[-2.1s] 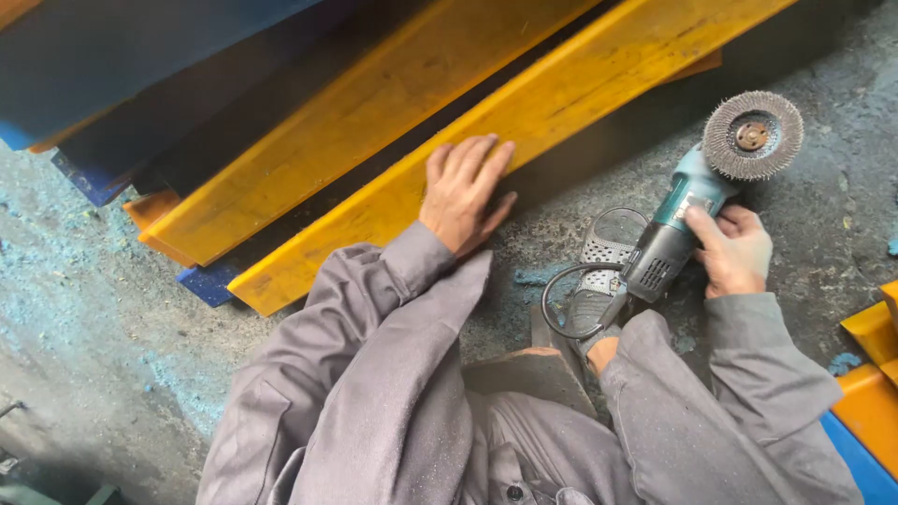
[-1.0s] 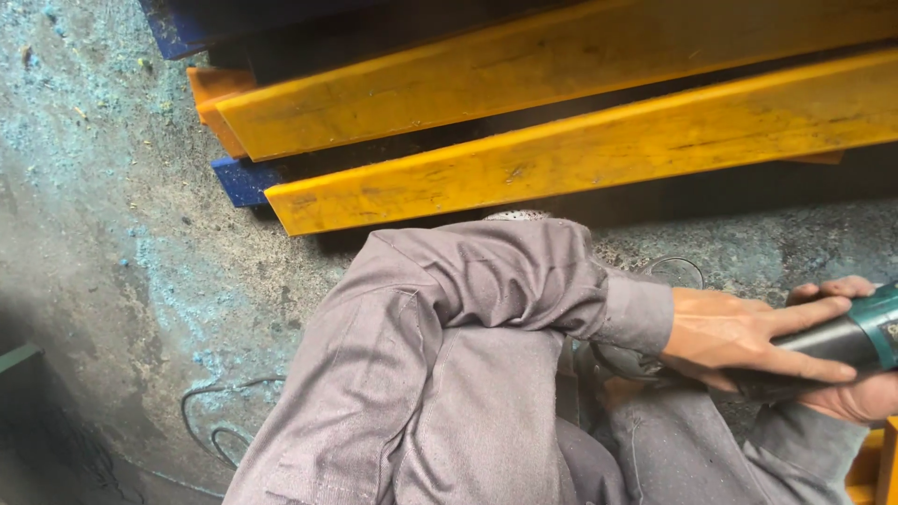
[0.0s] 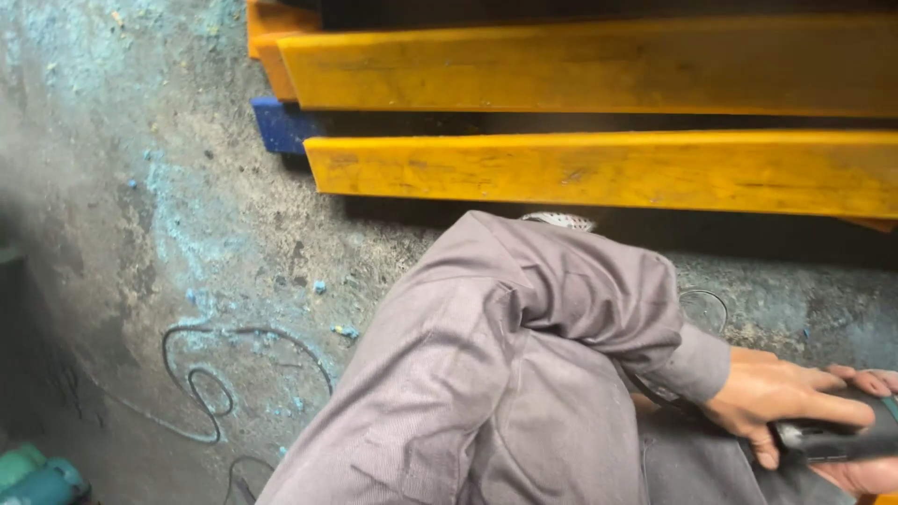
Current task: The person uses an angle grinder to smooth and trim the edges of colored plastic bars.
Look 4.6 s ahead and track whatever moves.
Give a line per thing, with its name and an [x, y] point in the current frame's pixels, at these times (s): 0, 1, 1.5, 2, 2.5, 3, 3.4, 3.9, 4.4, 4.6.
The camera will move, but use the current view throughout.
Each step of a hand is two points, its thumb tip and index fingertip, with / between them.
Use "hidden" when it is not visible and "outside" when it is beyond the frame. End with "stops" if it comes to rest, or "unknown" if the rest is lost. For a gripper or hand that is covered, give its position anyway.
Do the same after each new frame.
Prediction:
teal angle grinder: [863, 428] outside [873, 347] [862, 298] [857, 287] [825, 277] [851, 291] [869, 279] [870, 309] [888, 344]
long yellow plastic bar: [645, 168] [594, 154] [498, 166] [499, 178] [476, 179] [470, 176] [461, 176] [477, 177] [490, 168] [577, 185]
left hand: [763, 464]/[870, 419] [538, 209]/[608, 127] [466, 224]/[509, 166] [478, 234]/[520, 182] [453, 252]/[490, 190] [441, 255]/[478, 197] [442, 253]/[476, 196] [447, 252]/[480, 203] [460, 238]/[494, 190] [548, 227]/[590, 178]
right hand: outside/[881, 399] outside [850, 361]/[885, 320] [844, 320]/[866, 283] [844, 309]/[857, 270] [810, 300]/[830, 274] [838, 318]/[856, 280] [850, 307]/[875, 274] [848, 327]/[879, 312] [861, 346]/[894, 330]

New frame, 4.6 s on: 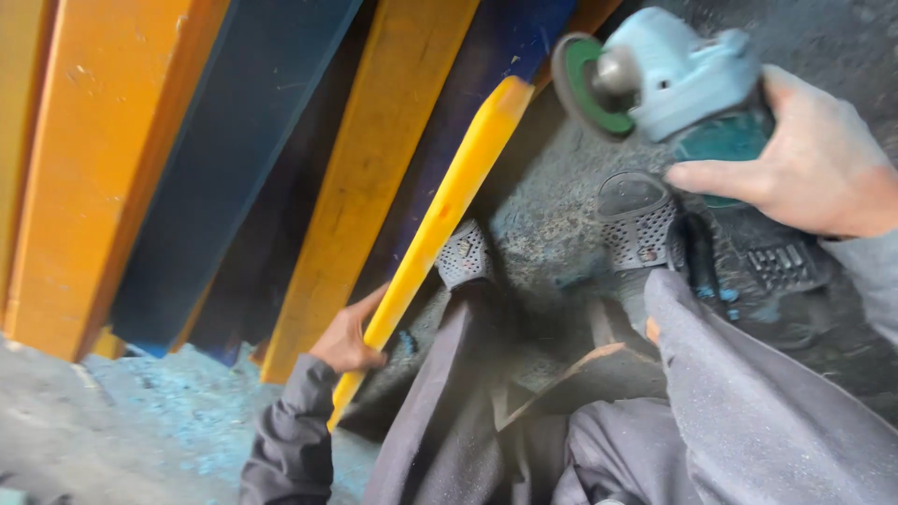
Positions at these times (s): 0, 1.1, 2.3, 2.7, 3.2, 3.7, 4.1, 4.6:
teal angle grinder: [716, 137] [514, 194] [552, 122] outside [569, 124] outside [499, 167] hidden
long yellow plastic bar: [424, 252] [437, 182] [450, 168] [454, 170] [455, 167] [455, 176] [449, 177] [460, 181]
left hand: [381, 356]/[387, 283] [428, 232]/[409, 190] [427, 220]/[420, 204] [426, 228]/[420, 211] [431, 224]/[419, 206] [437, 233]/[421, 212] [433, 228]/[418, 210] [442, 239]/[426, 220]
right hand: [677, 181]/[720, 104] [527, 222]/[517, 143] [563, 161]/[567, 71] outside [581, 168]/[586, 88] outside [526, 195]/[498, 114] unknown

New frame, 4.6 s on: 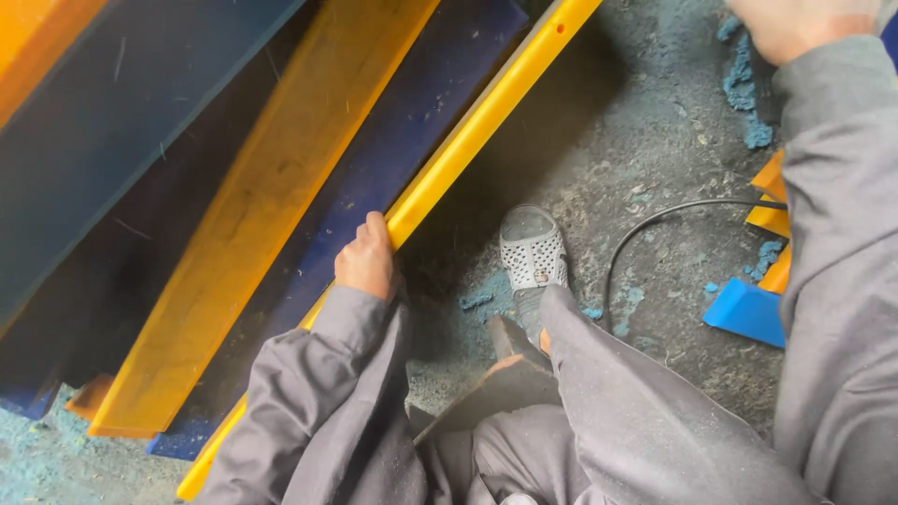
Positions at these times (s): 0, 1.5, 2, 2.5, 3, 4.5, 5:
teal angle grinder: hidden [734, 197] [657, 223] [608, 228] [550, 239] [872, 24] [773, 192]
long yellow plastic bar: [421, 199] [522, 122] [548, 137] [595, 130] [563, 128] [537, 122] [520, 132]
left hand: [386, 250]/[378, 226] [367, 250]/[364, 224] [373, 250]/[350, 222] [394, 278]/[379, 245] [394, 258]/[385, 232] [391, 270]/[377, 244] [347, 332]/[331, 300]

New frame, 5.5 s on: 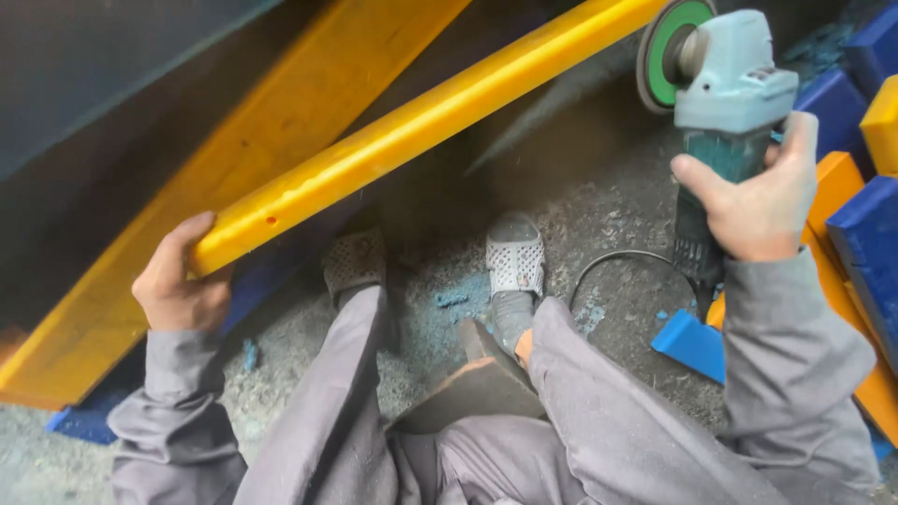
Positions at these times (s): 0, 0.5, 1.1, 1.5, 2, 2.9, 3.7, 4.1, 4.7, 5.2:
teal angle grinder: [725, 140] [771, 41] [383, 230] [262, 277] [274, 267] [253, 282] [237, 277] [266, 282] [415, 240] [482, 214]
long yellow plastic bar: [470, 98] [463, 104] [426, 156] [401, 186] [407, 180] [391, 189] [393, 186] [389, 185] [393, 173] [357, 179]
left hand: [233, 247]/[210, 225] [234, 234]/[222, 224] [251, 224]/[217, 206] [247, 222]/[219, 210] [253, 226]/[224, 210] [250, 235]/[216, 219] [258, 233]/[228, 213] [252, 233]/[225, 211] [257, 230]/[219, 216] [258, 234]/[222, 219]
right hand: [680, 171]/[751, 130] [740, 85]/[819, 42] [383, 266]/[388, 198] [282, 307]/[246, 249] [294, 298]/[270, 243] [271, 307]/[249, 259] [256, 301]/[232, 258] [286, 310]/[256, 259] [406, 275]/[431, 230] [463, 247]/[499, 205]

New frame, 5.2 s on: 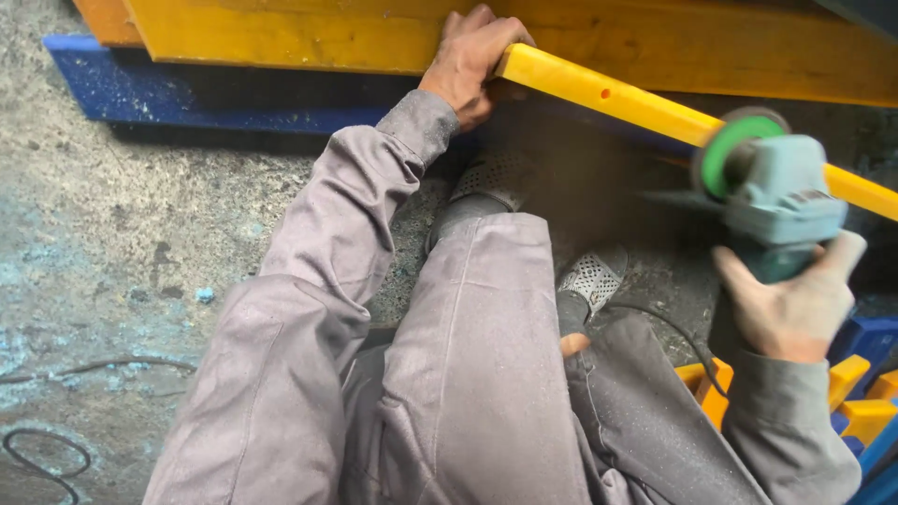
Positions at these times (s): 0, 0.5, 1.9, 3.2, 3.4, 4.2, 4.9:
teal angle grinder: [776, 245] [642, 175] [896, 258] [798, 276] [810, 277] [755, 277] [755, 292]
long yellow plastic bar: [716, 135] [758, 157] [735, 118] [731, 130] [690, 133] [695, 126] outside
left hand: [518, 94]/[525, 54] [512, 84]/[531, 52] [536, 64]/[549, 28] [685, 148]/[700, 124] [632, 157]/[646, 134] [682, 146]/[687, 113] outside
right hand: [718, 257]/[799, 249] [612, 203]/[688, 161] [852, 269]/outside [785, 279]/[802, 272] [799, 279]/[815, 269] [747, 281]/[753, 277] [751, 290]/[754, 287]

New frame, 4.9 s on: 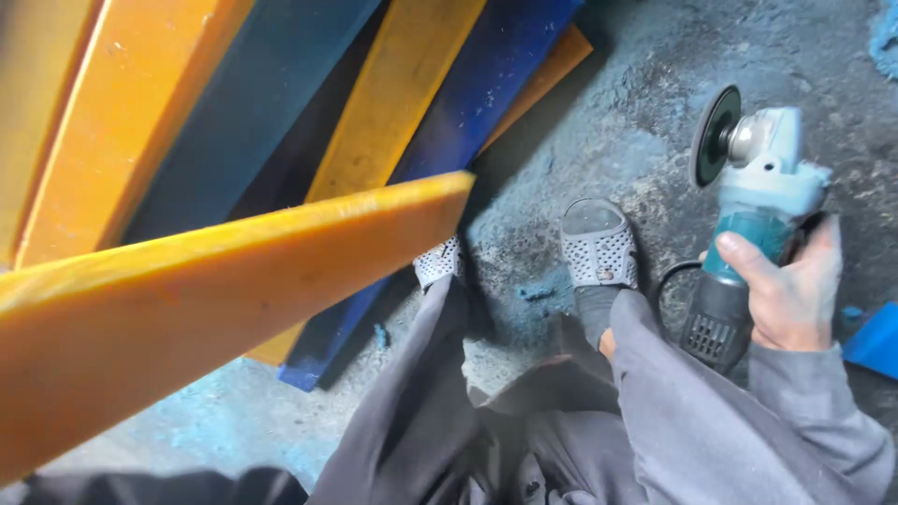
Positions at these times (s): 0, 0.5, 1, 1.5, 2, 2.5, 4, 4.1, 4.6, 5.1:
teal angle grinder: [755, 224] [751, 235] [729, 244] [729, 242] [720, 260] [640, 229] [650, 196] [661, 193] [778, 291] [741, 318]
long yellow plastic bar: [182, 309] [314, 244] [387, 253] [405, 235] [410, 287] [397, 305] [398, 306] [399, 303] [459, 238] [444, 254]
left hand: [253, 259]/[220, 229] [208, 368]/[219, 341] [321, 331]/[274, 343] [420, 265]/[374, 218] [395, 325]/[387, 305] [390, 340]/[381, 322] [392, 348]/[377, 326] [393, 346]/[378, 326] [457, 264]/[446, 242] [448, 282]/[436, 240]
right hand: [722, 243]/[769, 204] [721, 251]/[766, 210] [698, 262]/[743, 225] [699, 257]/[742, 220] [702, 274]/[711, 206] [632, 281]/[654, 199] [639, 241]/[677, 175] [645, 238]/[687, 176] [769, 326]/[748, 270] [734, 361]/[711, 290]

